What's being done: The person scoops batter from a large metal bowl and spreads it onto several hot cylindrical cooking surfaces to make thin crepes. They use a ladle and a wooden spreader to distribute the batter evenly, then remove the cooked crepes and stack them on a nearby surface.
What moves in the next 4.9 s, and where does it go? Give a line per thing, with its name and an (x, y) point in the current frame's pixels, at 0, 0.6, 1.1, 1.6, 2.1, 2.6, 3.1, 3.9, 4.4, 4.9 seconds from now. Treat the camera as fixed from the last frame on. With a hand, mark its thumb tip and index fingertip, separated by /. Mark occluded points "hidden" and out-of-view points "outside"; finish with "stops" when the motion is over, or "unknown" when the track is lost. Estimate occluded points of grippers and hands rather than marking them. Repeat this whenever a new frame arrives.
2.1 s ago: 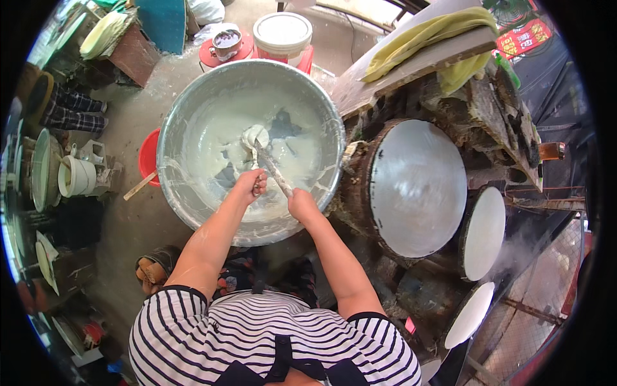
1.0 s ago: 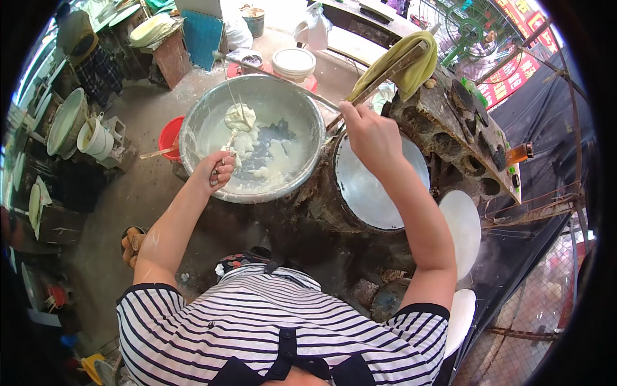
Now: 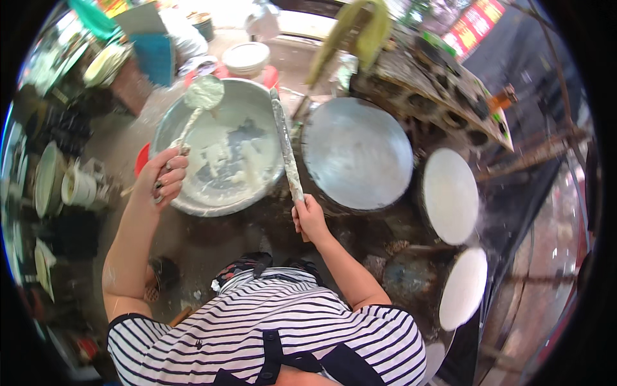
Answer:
metal ladle: (195, 115) (410, 138) (388, 150) (374, 138) (362, 109) (333, 96) (279, 106) (248, 132) (241, 147) (227, 158)
long flat wooden spreader: (288, 159) (395, 203) (398, 200) (392, 181) (397, 168) (381, 153) (366, 144) (360, 142) (357, 137) (352, 142)
left hand: (177, 150)/(175, 161) (391, 156)/(384, 161) (365, 178)/(362, 167) (349, 164)/(350, 152) (343, 152)/(340, 139) (329, 155)/(325, 150) (284, 155)/(281, 159) (263, 169)/(260, 177) (261, 186)/(260, 193) (250, 192)/(249, 199)
right hand: (296, 200)/(294, 203) (385, 234)/(382, 233) (375, 238)/(376, 230) (373, 213)/(378, 202) (377, 201)/(380, 194) (375, 187)/(375, 180) (369, 178)/(368, 169) (372, 178)/(370, 168) (383, 168)/(377, 159) (384, 162)/(376, 155)

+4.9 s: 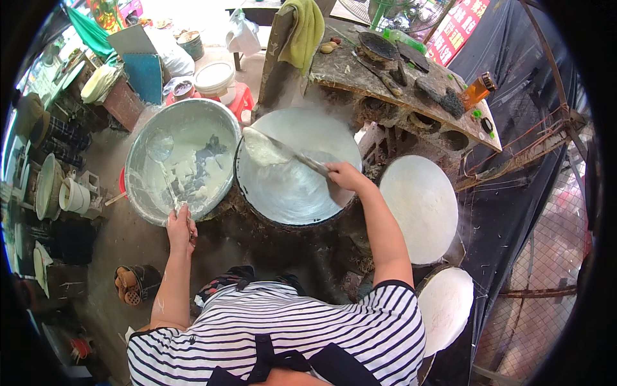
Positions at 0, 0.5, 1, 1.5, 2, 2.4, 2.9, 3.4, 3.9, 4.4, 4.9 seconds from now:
metal ladle: (166, 175) (156, 200) (162, 191) (150, 192) (160, 189) (165, 191) (174, 195) (181, 202) (181, 205) (171, 198) (180, 195)
long flat wooden spreader: (296, 155) (297, 154) (300, 175) (250, 215) (243, 212) (263, 225) (273, 233) (280, 218) (319, 209) (341, 193) (353, 197)
left hand: (185, 205)/(186, 211) (178, 227)/(180, 234) (174, 223)/(174, 229) (158, 222)/(157, 227) (167, 218)/(167, 223) (174, 221)/(173, 227) (182, 223)/(181, 229) (189, 228)/(188, 235) (192, 232)/(192, 241) (182, 226)/(182, 233) (188, 222)/(187, 231)
right hand: (332, 175)/(325, 167) (339, 160)/(328, 157) (325, 232)/(327, 229) (239, 227)/(231, 228) (239, 229)/(231, 234) (258, 242)/(249, 248) (275, 247)/(265, 255) (289, 248)/(287, 254) (321, 237)/(321, 244) (348, 214)/(353, 220) (336, 221)/(346, 207)

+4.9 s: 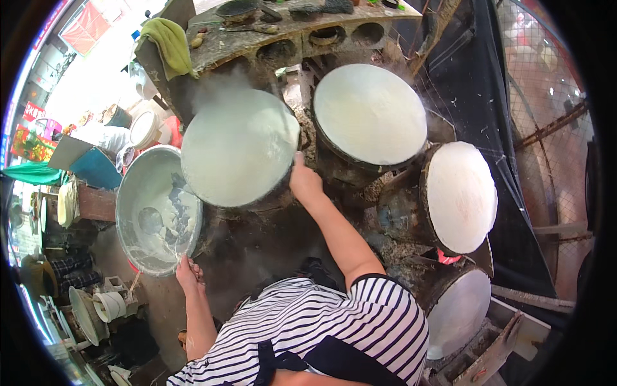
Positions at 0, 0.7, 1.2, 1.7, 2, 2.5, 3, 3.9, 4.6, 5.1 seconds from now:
metal ladle: (164, 238) (166, 233) (166, 217) (209, 147) (210, 154) (153, 184) (132, 219) (136, 240) (141, 231) (151, 227)
long flat wooden spreader: (298, 143) (267, 138) (283, 146) (291, 184) (245, 208) (269, 146) (254, 185) (195, 223) (151, 244) (160, 232)
left hand: (183, 256)/(187, 264) (185, 250)/(189, 258) (183, 241)/(187, 247) (214, 184)/(205, 175) (215, 197)/(210, 188) (145, 207)/(148, 216) (132, 244)/(139, 241) (147, 260)/(152, 262) (142, 244)/(150, 236) (150, 233)/(156, 223)
right hand: (297, 173)/(299, 155) (294, 162)/(287, 146) (294, 172)/(295, 158) (292, 215)/(298, 196) (242, 229)/(249, 213) (276, 198)/(281, 182) (279, 209)/(276, 194) (223, 266)/(230, 244) (404, 225)/(409, 216) (463, 208)/(459, 211)

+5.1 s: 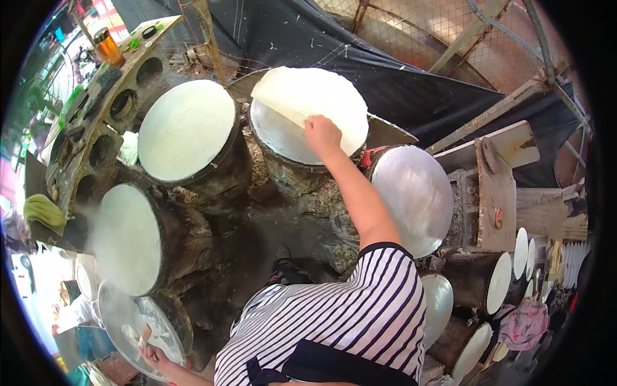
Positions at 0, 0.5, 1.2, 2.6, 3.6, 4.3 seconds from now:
metal ladle: (135, 341) (127, 332) (146, 352) (157, 362) (154, 339) (149, 339)
long flat wooden spreader: (144, 340) (137, 335) (149, 352) (173, 368) (155, 334) (156, 334)
thin round cooked crepe: (313, 104) (374, 106) outside hidden hidden hidden
left hand: (138, 346)/(136, 336) (138, 338)/(137, 330) (155, 359)/(151, 352) (169, 369)/(172, 366) (165, 341)/(168, 342) (159, 340)/(161, 341)
right hand: (310, 123)/(312, 127) (396, 117)/(396, 119) outside (183, 370)/(187, 367) (167, 334)/(169, 331) (167, 334)/(170, 331)

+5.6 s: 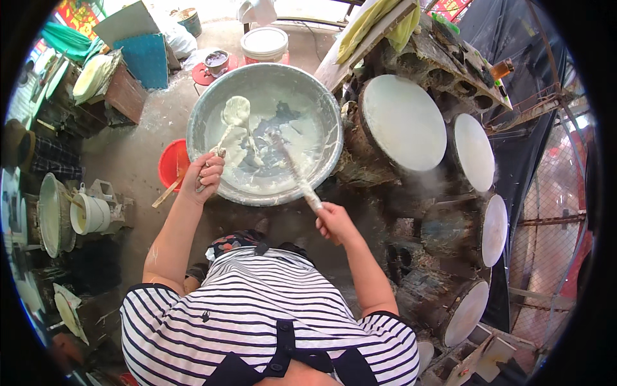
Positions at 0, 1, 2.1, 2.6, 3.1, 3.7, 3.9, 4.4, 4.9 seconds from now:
metal ladle: (228, 131) (225, 144) (222, 142) (251, 130) (329, 137) (447, 362) outside (390, 385) (395, 383)
long flat wooden spreader: (300, 179) (286, 148) (294, 164) (344, 142) (349, 174) (364, 382) outside (357, 375) (365, 379)
left hand: (211, 153)/(208, 162) (207, 164)/(203, 172) (212, 162)/(208, 171) (214, 152)/(211, 160) (275, 142)/(283, 153) (449, 346)/(441, 348) (426, 378)/(423, 376) (391, 372)/(392, 369) (400, 363)/(403, 371)
right hand: (319, 208)/(314, 212) (329, 216)/(328, 203) (324, 209)/(324, 196) (329, 208)/(333, 200) (330, 229)/(329, 231) (344, 365)/(344, 361) (337, 368)/(337, 364) (358, 353)/(359, 352) (365, 356)/(362, 362)

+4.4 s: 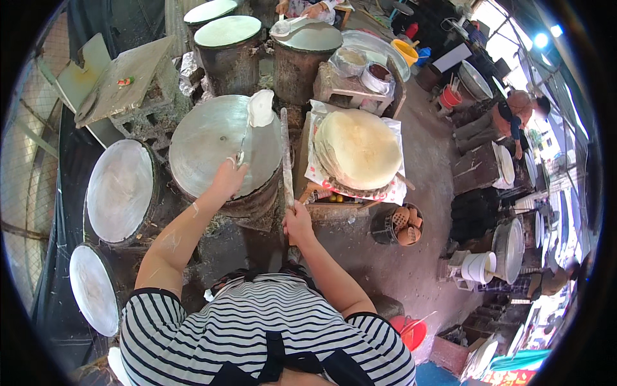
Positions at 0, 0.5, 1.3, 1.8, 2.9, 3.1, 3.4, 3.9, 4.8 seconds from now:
metal ladle: (245, 135) (233, 129) (190, 110) (172, 124) (157, 151) (152, 155) (149, 162) (140, 169) (134, 193)
long flat wooden spreader: (287, 169) (276, 154) (241, 135) (247, 135) (226, 128) (210, 147) (224, 143) (220, 148) (222, 174)
left hand: (245, 165)/(240, 165) (224, 166)/(220, 147) (204, 151)/(197, 146) (189, 158)/(190, 162) (182, 182)/(184, 190) (179, 185)/(181, 192) (178, 190)/(180, 195) (169, 195)/(172, 200) (160, 223)/(163, 228)
right hand: (286, 210)/(285, 208) (275, 198)/(277, 186) (258, 176)/(257, 168) (255, 169)/(255, 162) (250, 156)/(248, 151) (248, 169)/(243, 162) (248, 153)/(243, 150) (259, 146)/(252, 147) (244, 208)/(243, 208)

